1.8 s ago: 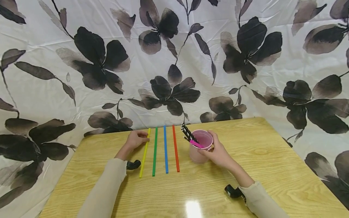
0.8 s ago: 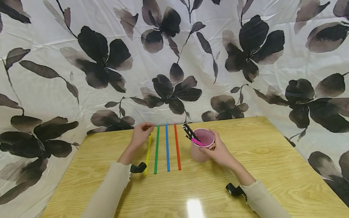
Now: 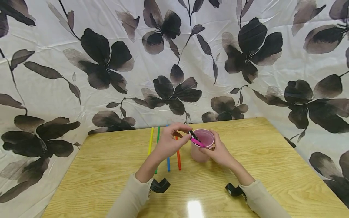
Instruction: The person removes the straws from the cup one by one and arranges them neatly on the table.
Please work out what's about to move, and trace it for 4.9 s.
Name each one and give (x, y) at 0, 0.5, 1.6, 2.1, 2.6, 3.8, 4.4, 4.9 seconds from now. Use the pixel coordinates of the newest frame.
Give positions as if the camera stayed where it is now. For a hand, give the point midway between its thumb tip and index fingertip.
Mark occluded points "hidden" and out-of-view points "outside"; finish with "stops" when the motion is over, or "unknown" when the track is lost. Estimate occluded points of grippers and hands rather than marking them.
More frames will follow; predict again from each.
pink straw: (200, 144) (200, 144) (175, 128) (152, 134) (140, 144) (139, 153) stops
left hand: (186, 133) (191, 141) (153, 117) (135, 109) (132, 117) (139, 132) (142, 135) (142, 135)

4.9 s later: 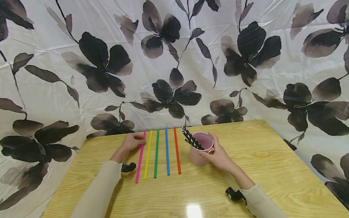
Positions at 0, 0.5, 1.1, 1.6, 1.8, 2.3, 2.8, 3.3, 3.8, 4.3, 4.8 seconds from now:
left hand: (141, 138) (140, 139) (141, 140) (141, 139) (141, 139) (140, 140) (138, 136) (159, 133) (181, 142) (187, 142) (178, 135)

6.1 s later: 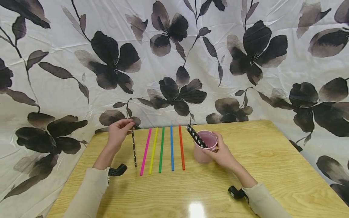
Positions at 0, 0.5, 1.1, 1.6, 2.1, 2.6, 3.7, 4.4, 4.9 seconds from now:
black patterned straw: (134, 144) (133, 155) (137, 158) stops
left hand: (130, 122) (134, 133) (137, 141) (138, 142) (138, 143) (138, 142) (136, 139) (163, 134) (181, 133)

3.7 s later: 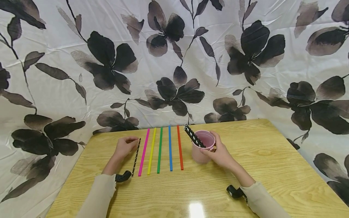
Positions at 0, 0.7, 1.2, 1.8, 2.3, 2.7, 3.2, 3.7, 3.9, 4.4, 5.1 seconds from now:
plain black straw: hidden hidden hidden (194, 140) (188, 134) (168, 117) (138, 124) (122, 136) (121, 143) (125, 153) (128, 156)
left hand: (134, 139) (161, 134) (178, 134) (184, 134) (176, 125) (152, 110) (122, 104) (118, 113) (121, 119) (125, 131) (129, 140)

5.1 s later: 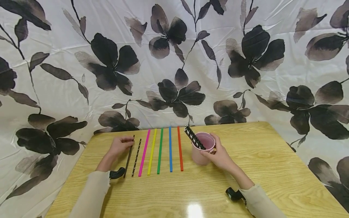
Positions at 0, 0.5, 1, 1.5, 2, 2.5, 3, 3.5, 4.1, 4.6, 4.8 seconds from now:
black and white patterned straw: hidden hidden hidden hidden hidden hidden hidden hidden (195, 141) (187, 136) (185, 135)
left hand: (130, 140) (132, 142) (132, 143) (132, 144) (132, 143) (136, 136) (158, 131) (176, 134) (186, 136) (174, 126) (171, 122)

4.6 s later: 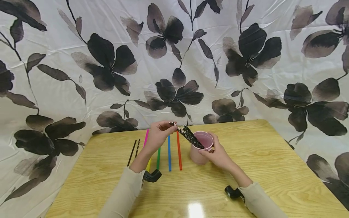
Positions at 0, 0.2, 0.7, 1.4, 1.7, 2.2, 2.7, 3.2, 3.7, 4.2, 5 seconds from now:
black and white patterned straw: (185, 135) (183, 134) (160, 124) (125, 138) (113, 148) (118, 156) (125, 157) (124, 159) stops
left hand: (172, 125) (169, 121) (140, 114) (117, 117) (116, 125) (122, 134) (126, 140) (127, 143) stops

